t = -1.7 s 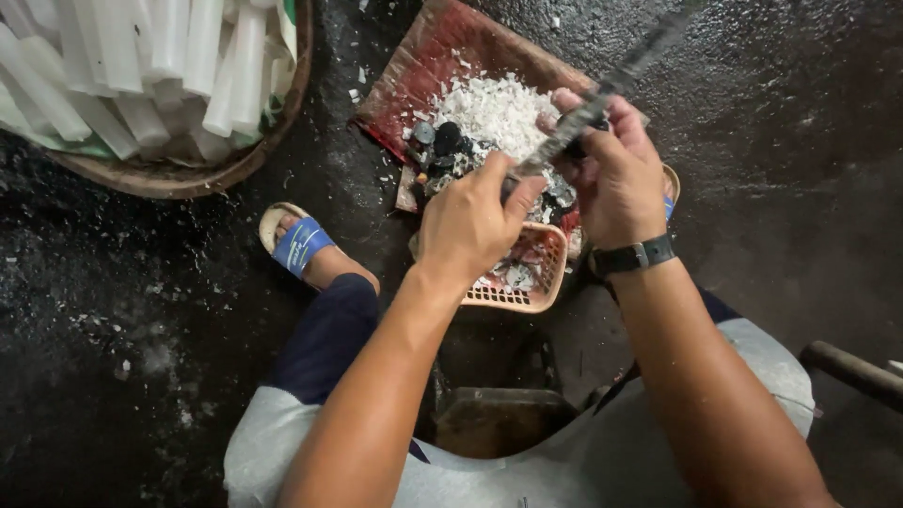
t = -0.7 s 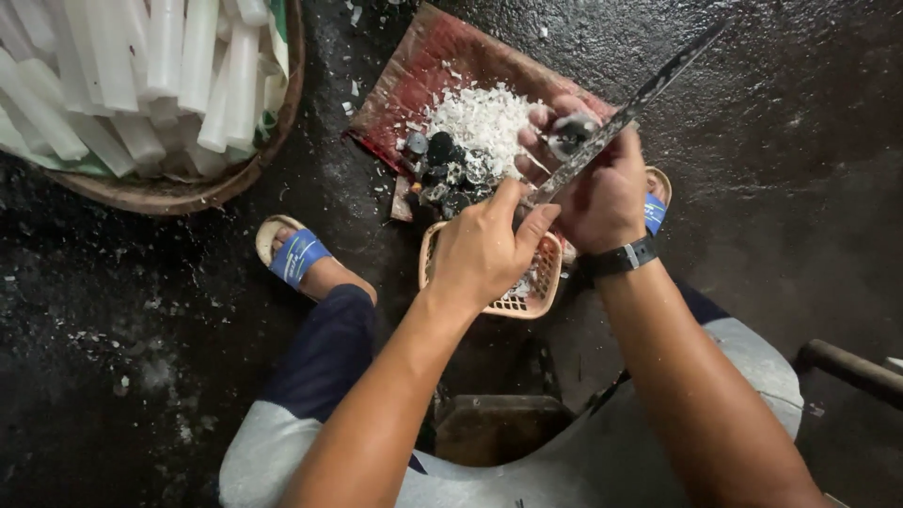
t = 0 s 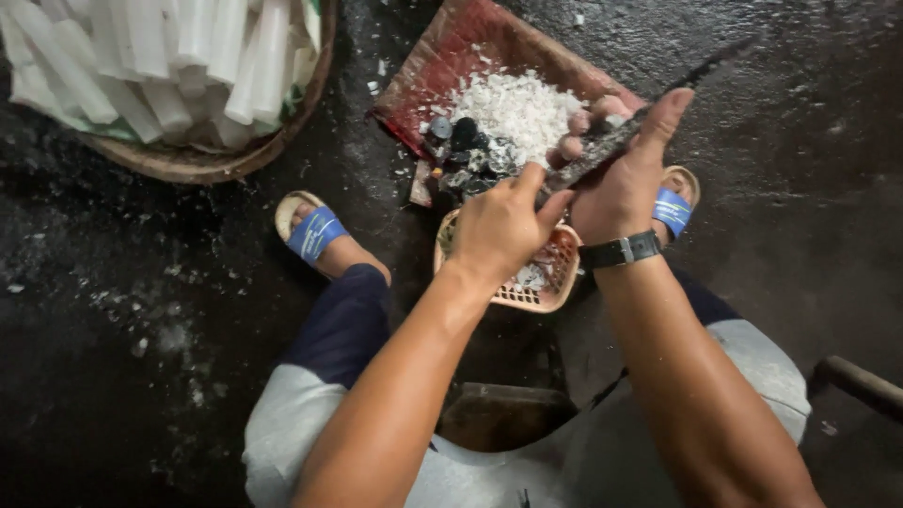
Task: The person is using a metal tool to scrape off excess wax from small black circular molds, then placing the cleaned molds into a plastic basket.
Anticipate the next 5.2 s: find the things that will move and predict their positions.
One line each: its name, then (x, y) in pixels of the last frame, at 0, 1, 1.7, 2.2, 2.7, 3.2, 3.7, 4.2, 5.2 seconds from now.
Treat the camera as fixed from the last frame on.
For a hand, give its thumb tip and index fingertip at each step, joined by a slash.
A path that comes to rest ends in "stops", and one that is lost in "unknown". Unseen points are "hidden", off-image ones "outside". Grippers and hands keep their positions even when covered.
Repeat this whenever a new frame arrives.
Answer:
long metal knife: (628, 130) (600, 93) (622, 158) (614, 151) (581, 122) (646, 119) (636, 137) (625, 134) (571, 96)
small black round mold: (604, 134) (601, 141) (618, 134) (599, 139) (582, 119) (613, 121) (621, 124) (612, 139) (614, 131)
left hand: (569, 196)/(535, 191) (553, 187)/(534, 184) (588, 208)/(567, 204) (577, 202)/(551, 199) (565, 161)/(549, 187) (592, 201)/(564, 199) (600, 192)/(578, 195) (578, 187)/(554, 189) (546, 160)/(523, 174)
right hand: (684, 94)/(610, 125) (637, 104)/(590, 97) (674, 95)/(614, 125) (680, 105)/(605, 132) (580, 117)/(572, 96) (705, 88)/(595, 82) (691, 84)/(623, 115) (676, 96)/(612, 126) (627, 106)/(607, 103)

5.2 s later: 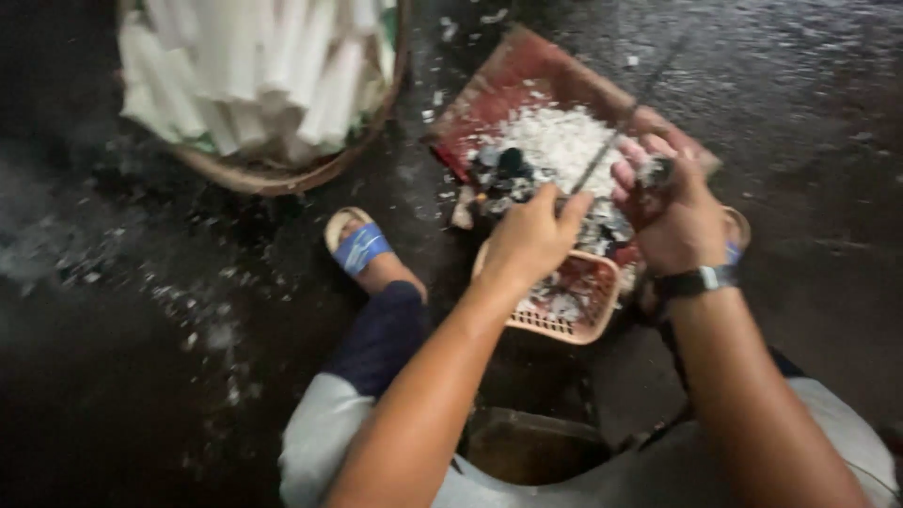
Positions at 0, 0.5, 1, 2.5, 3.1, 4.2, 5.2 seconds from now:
long metal knife: (614, 138) (676, 172) (672, 174) (650, 176) (624, 169) (622, 149) (621, 177)
small black round mold: (655, 174) (655, 173) (670, 167) (632, 193) (642, 167) (649, 173) (636, 185)
left hand: (586, 198)/(562, 208) (628, 223)/(598, 237) (624, 232)/(604, 236) (610, 234)/(574, 230) (609, 201)/(584, 214) (603, 198)/(580, 218) (615, 199)/(598, 228)
right hand: (669, 151)/(649, 147) (710, 136)/(654, 143) (729, 133)/(679, 155) (660, 157)/(629, 162) (661, 164)/(634, 130) (671, 150)/(639, 140) (635, 187)/(629, 142)

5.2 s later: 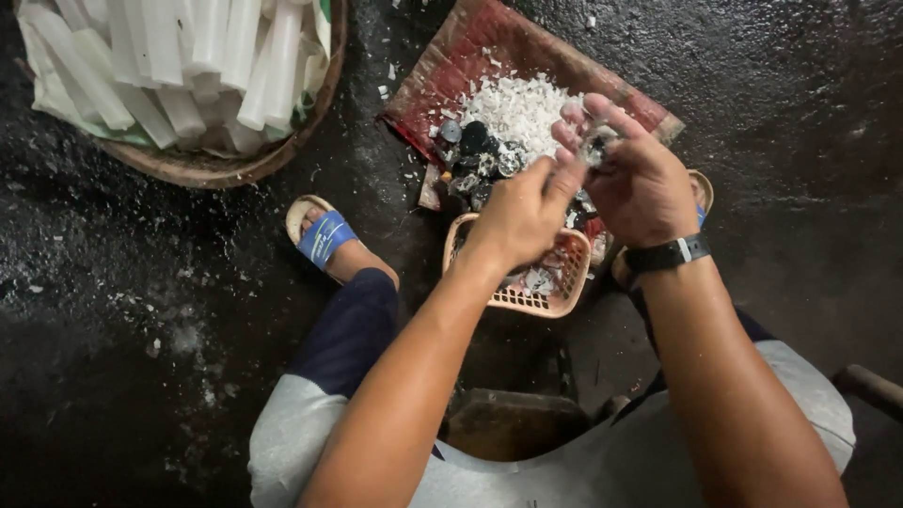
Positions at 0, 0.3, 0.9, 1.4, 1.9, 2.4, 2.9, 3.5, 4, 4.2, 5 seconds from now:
long metal knife: (586, 138) (623, 128) (611, 134) (606, 144) (628, 110) (580, 103) (646, 128) (661, 137) (639, 130) (632, 131) (488, 66)
small black round mold: (601, 145) (600, 153) (598, 165) (603, 145) (599, 157) (594, 169) (616, 145) (646, 141) (617, 157) (608, 164) (542, 159)
left hand: (579, 162)/(566, 193) (578, 185)/(553, 190) (570, 188)/(541, 190) (590, 181)/(574, 197) (582, 182)/(548, 184) (554, 170)/(527, 179) (593, 201)/(568, 206) (602, 210)/(584, 202) (586, 198)/(557, 198) (576, 198)/(543, 194) (478, 130)/(468, 146)
right hand: (600, 148)/(592, 100) (592, 168)/(587, 123) (593, 165)/(584, 125) (640, 118)/(588, 120) (634, 117)/(583, 120) (594, 132)/(586, 135) (687, 108)/(596, 112) (726, 97)/(621, 139) (691, 100)/(616, 128) (672, 102)/(607, 127) (542, 155)/(542, 146)

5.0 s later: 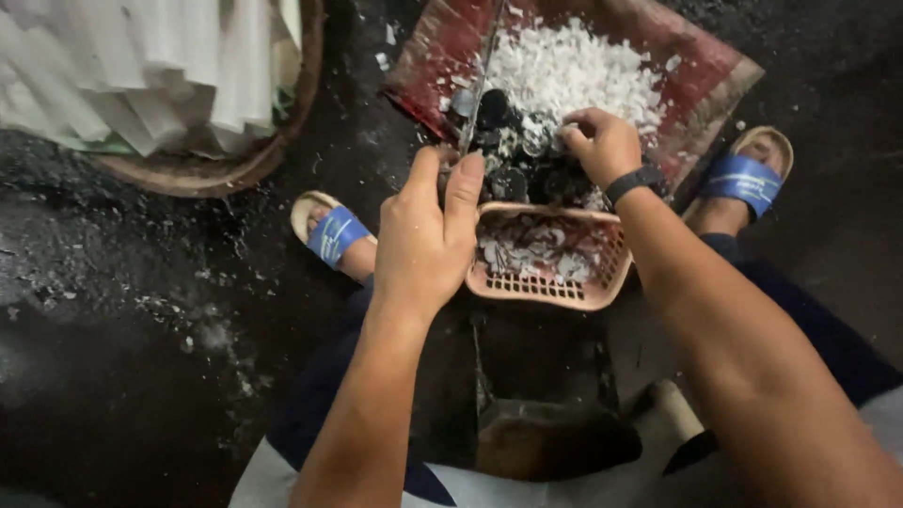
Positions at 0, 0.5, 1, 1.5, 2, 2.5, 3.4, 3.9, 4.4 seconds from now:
long metal knife: (483, 68) (477, 139) (461, 108) (499, 142) (492, 187) (659, 173) (654, 146) (639, 152) (628, 159)
small black round mold: hidden hidden hidden (538, 255) (595, 267) (629, 178) (636, 172) (627, 171) (648, 162)
left hand: (473, 162)/(465, 170) (473, 206)/(475, 189) (443, 202)/(448, 194) (474, 244)/(483, 220) (475, 301)/(478, 252) (583, 282)/(549, 245) (593, 228)/(565, 229) (582, 219)/(543, 219) (602, 219)/(569, 219)
right hand: (567, 131)/(567, 119) (538, 276)/(538, 269) (499, 236)/(507, 241) (539, 270)/(546, 261) (572, 286)/(565, 232) (678, 159)/(604, 112) (712, 110)/(637, 153) (684, 123)/(616, 143) (696, 111)/(626, 130)

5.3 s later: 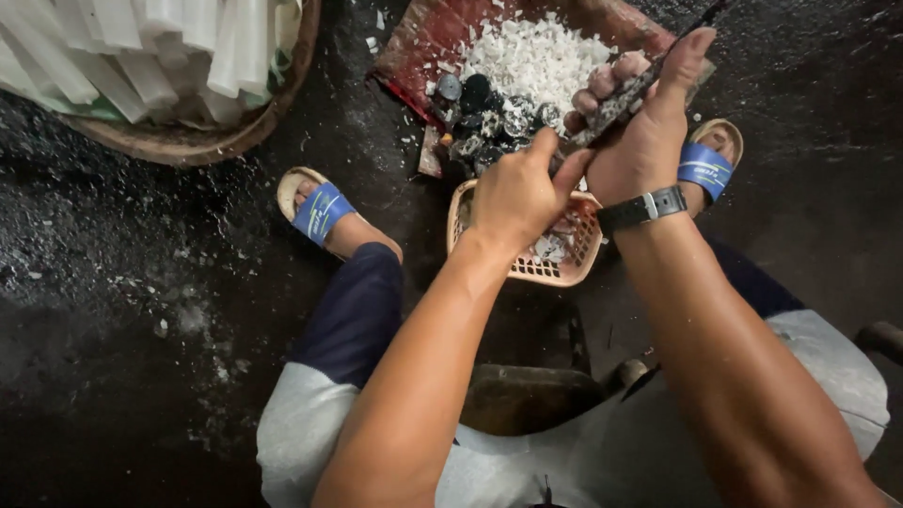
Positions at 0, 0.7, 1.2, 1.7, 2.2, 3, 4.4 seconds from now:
long metal knife: (628, 96) (586, 85) (589, 81) (631, 73) (645, 83) (631, 89) (637, 90)
small black round mold: (618, 102) (601, 102) (610, 82) (631, 62) (646, 68) (620, 103) (620, 104)
left hand: (584, 156)/(550, 160) (553, 140)/(528, 159) (573, 116)/(549, 146) (588, 139)/(552, 146) (593, 152)/(561, 152) (568, 152)/(530, 149) (593, 146)/(555, 149)
right hand: (698, 41)/(627, 83) (628, 76)/(590, 77) (631, 71)/(602, 48) (672, 36)/(614, 17) (734, 23)/(649, 49) (670, 56)/(641, 57) (680, 59)/(614, 85)

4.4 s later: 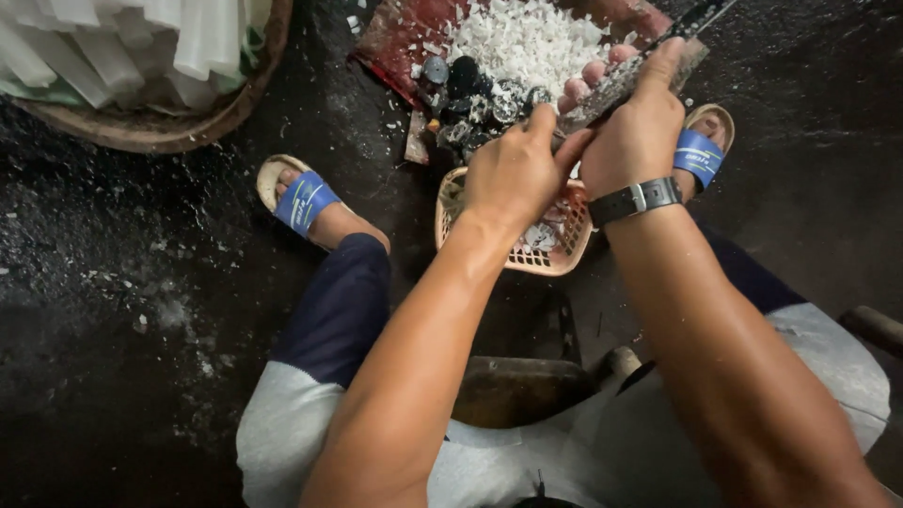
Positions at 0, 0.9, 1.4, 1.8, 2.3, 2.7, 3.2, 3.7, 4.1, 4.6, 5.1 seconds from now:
long metal knife: (632, 75) (602, 68) (632, 60) (668, 66) (668, 69) (635, 58) (641, 65) (554, 55) (521, 55) (404, 44) (412, 21)
small black round mold: (615, 90) (615, 74) (650, 45) (653, 50) (646, 71) (637, 65) (602, 75) (604, 100) (580, 126) (523, 85) (523, 85)
left hand: (587, 135)/(547, 137) (571, 116)/(537, 130) (595, 120)/(573, 157) (620, 127)/(588, 145) (610, 137)/(577, 139) (597, 114)/(571, 137) (589, 126)/(566, 107) (539, 94)/(519, 127) (498, 141)/(464, 158) (408, 107)/(403, 105) (392, 108)/(383, 98)
right hand: (678, 42)/(608, 69) (620, 66)/(635, 37) (692, 20)/(611, 22) (700, 27)/(638, 20) (750, 46)/(747, 21) (721, 19)/(641, 30) (703, 22)/(623, 66) (602, 73)/(593, 66) (584, 117)/(580, 99) (548, 211)/(543, 211) (472, 217)/(476, 209)

